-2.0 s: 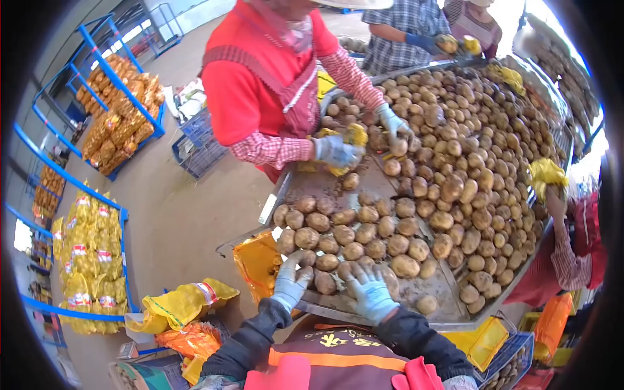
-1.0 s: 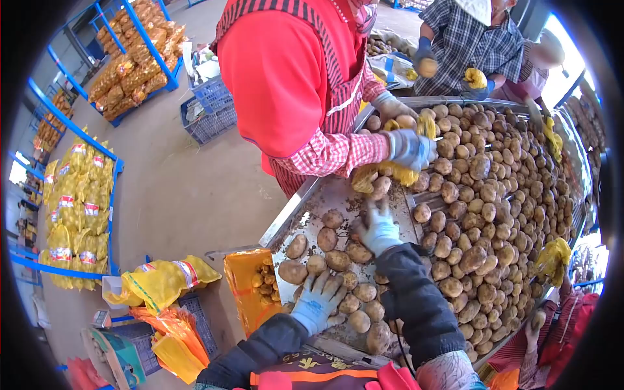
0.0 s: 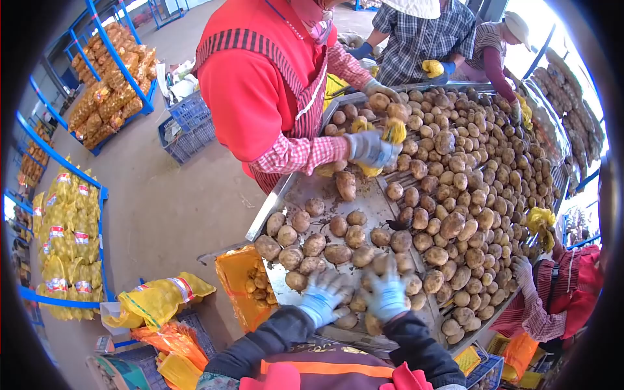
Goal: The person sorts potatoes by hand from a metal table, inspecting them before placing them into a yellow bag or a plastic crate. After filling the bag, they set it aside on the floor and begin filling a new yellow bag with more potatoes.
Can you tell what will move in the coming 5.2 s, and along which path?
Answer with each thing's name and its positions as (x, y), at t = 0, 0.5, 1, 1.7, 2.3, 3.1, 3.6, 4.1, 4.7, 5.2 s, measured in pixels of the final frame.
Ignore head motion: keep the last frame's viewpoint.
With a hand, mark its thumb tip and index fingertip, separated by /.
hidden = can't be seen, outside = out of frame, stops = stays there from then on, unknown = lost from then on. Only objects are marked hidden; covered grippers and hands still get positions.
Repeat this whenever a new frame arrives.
oval brown potato: (337, 254) (337, 254) (338, 275) (369, 302) (458, 383) hidden hidden hidden hidden hidden
left hand: (345, 308)/(350, 286) (302, 303)/(296, 281) (326, 268)/(328, 254) (371, 287)/(374, 280) (418, 323)/(412, 319) (350, 338)/(355, 321) (289, 246)/(281, 231) (323, 283)/(322, 249) (328, 308)/(329, 284) (232, 263)/(217, 256)
right hand: (363, 291)/(369, 270) (343, 269)/(345, 245) (334, 288)/(348, 264) (357, 314)/(374, 287) (468, 380)/(463, 379) (375, 333)/(378, 306) (363, 271)/(361, 256) (339, 265)/(342, 238) (331, 315)/(332, 284) (376, 287)/(382, 268)

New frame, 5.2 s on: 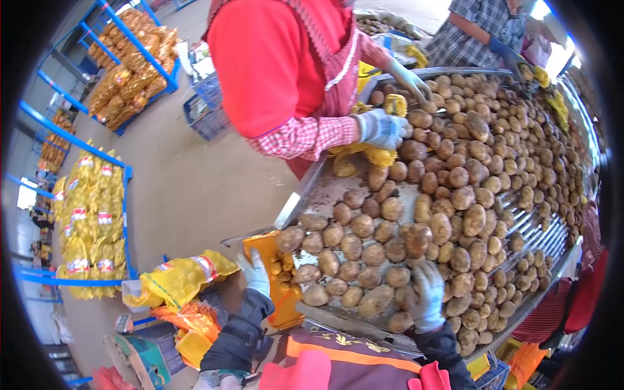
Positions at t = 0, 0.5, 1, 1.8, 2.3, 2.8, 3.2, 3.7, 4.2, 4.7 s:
oblong reddish-brown potato: (290, 239) (288, 239) (294, 237) (330, 273) (366, 296) (354, 295) (350, 279) (356, 284) (337, 264) (337, 264)
large blotchy brown potato: (417, 240) (410, 241) (412, 242) (410, 274) (403, 267) (403, 267) (391, 256) (432, 299) (458, 345) outside
left hand: (258, 251)/(242, 242) (300, 268)/(280, 249) (298, 252)/(288, 232) (332, 291)/(322, 258) (363, 317)/(369, 283) (353, 284)/(357, 282) (362, 284)/(358, 265) (380, 310)/(375, 270) (412, 349)/(433, 310) (420, 351)/(444, 329)
right hand: (407, 288)/(416, 269) (410, 247)/(425, 221) (409, 255)/(423, 219) (395, 285)/(424, 255) (366, 318)/(381, 280) (369, 309)/(383, 280) (373, 269)/(392, 231) (426, 312)/(415, 263) (447, 344)/(433, 307) outside

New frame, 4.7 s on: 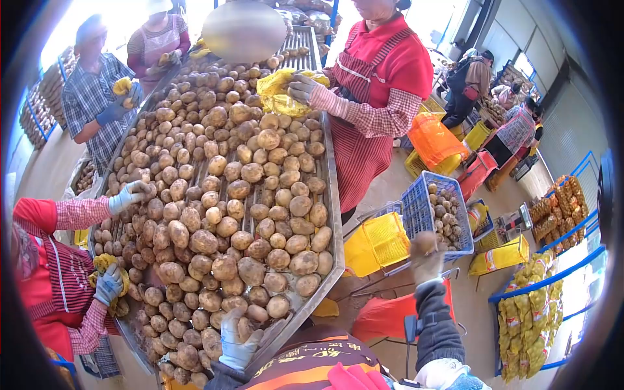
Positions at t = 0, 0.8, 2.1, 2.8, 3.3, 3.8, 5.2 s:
left hand: (262, 335)/(239, 311) (213, 373)/(186, 366) (202, 372)/(179, 362) (193, 367)/(165, 357) (241, 357)/(213, 335) (248, 356)/(221, 337) (153, 324)/(135, 315)
right hand: (437, 242)/(424, 240) (220, 363)/(192, 353) (151, 302)/(143, 290) (167, 320)/(145, 296) (242, 238)/(227, 197) (233, 216)/(219, 168) (184, 346)/(166, 333)

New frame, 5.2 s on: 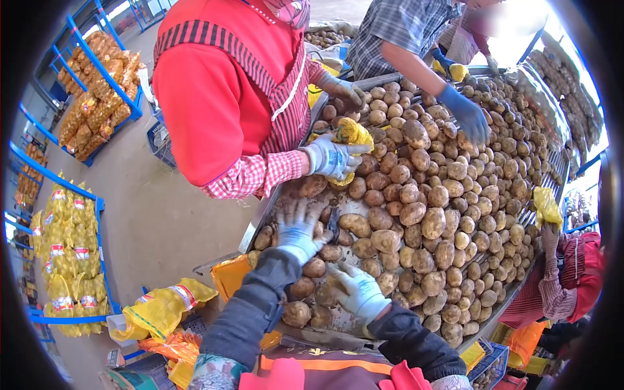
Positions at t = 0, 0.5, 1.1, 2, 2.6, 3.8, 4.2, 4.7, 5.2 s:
muddy brown potato: hidden hidden (378, 317) (454, 328) (466, 363) hidden hidden hidden hidden
dark flat scrap: (332, 223) (327, 267) hidden hidden hidden (462, 341) (451, 343) (437, 346) (437, 346)
left hand: (327, 240)/(319, 212) (316, 293)/(319, 281) (358, 342)/(365, 323) (400, 360)/(412, 326) (396, 360)/(412, 344) (389, 354)/(400, 348) (368, 357)/(381, 347) (367, 357)/(381, 346) (353, 340)/(364, 320)
right hand: (335, 292)/(335, 267) (342, 247)/(343, 233) (384, 315)/(372, 309) (439, 333)/(453, 322) (476, 364)/(464, 356) (461, 355)/(477, 346) (422, 363)/(443, 348) (470, 303)/(495, 269) (501, 242)/(521, 199)

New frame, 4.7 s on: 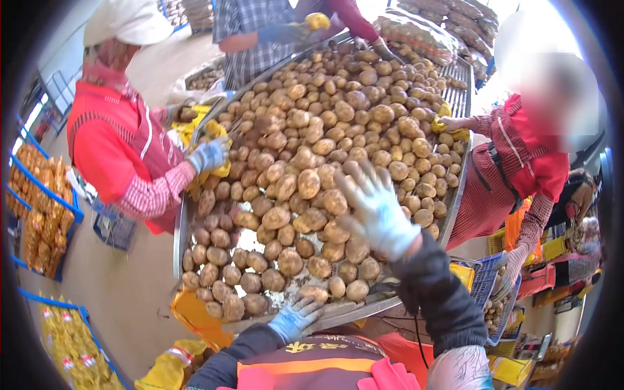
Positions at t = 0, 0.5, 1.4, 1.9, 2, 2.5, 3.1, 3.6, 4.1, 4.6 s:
left hand: (316, 326)/(322, 310) (289, 314)/(286, 290) (277, 308)/(266, 288) (223, 297)/(211, 282) (212, 286)/(199, 271) (245, 267)/(235, 247) (258, 297)/(248, 277) (264, 303)/(251, 285) (230, 295)/(219, 276) (204, 212)/(194, 200)
right hand: (339, 221)/(340, 177) (313, 149)/(311, 106) (280, 287)/(272, 261) (248, 246)/(243, 225) (244, 263)/(239, 240) (327, 189)/(322, 156) (390, 111)/(378, 83) (339, 225)/(330, 191) (259, 176)/(263, 150) (236, 171)/(237, 144)

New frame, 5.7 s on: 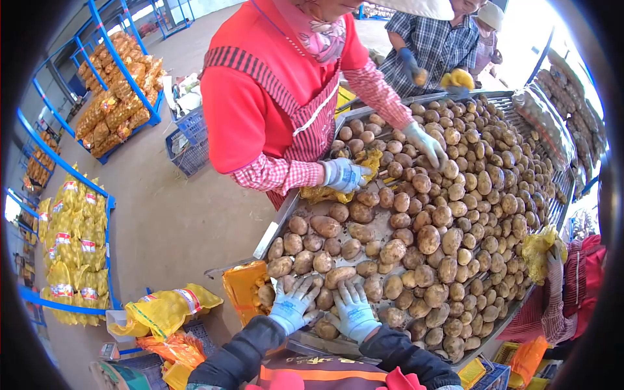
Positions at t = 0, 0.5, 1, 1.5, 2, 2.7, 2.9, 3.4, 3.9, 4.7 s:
left hand: (320, 315)/(318, 286) (315, 310)/(315, 282) (336, 334)/(338, 313) (336, 332)/(338, 313) (335, 330)/(336, 311) (336, 331)/(337, 313) (344, 332)/(345, 316) (405, 303)/(402, 300) (388, 289)/(372, 283) (389, 282)/(392, 279)
right hand: (331, 315)/(333, 295) (373, 303)/(378, 277) (559, 256)/(564, 223) (567, 268)/(572, 231) (438, 313)/(454, 293) (581, 225)/(573, 198) (470, 253)/(481, 234) (453, 270)/(462, 250) (438, 253)/(440, 226) (417, 250)/(415, 236)

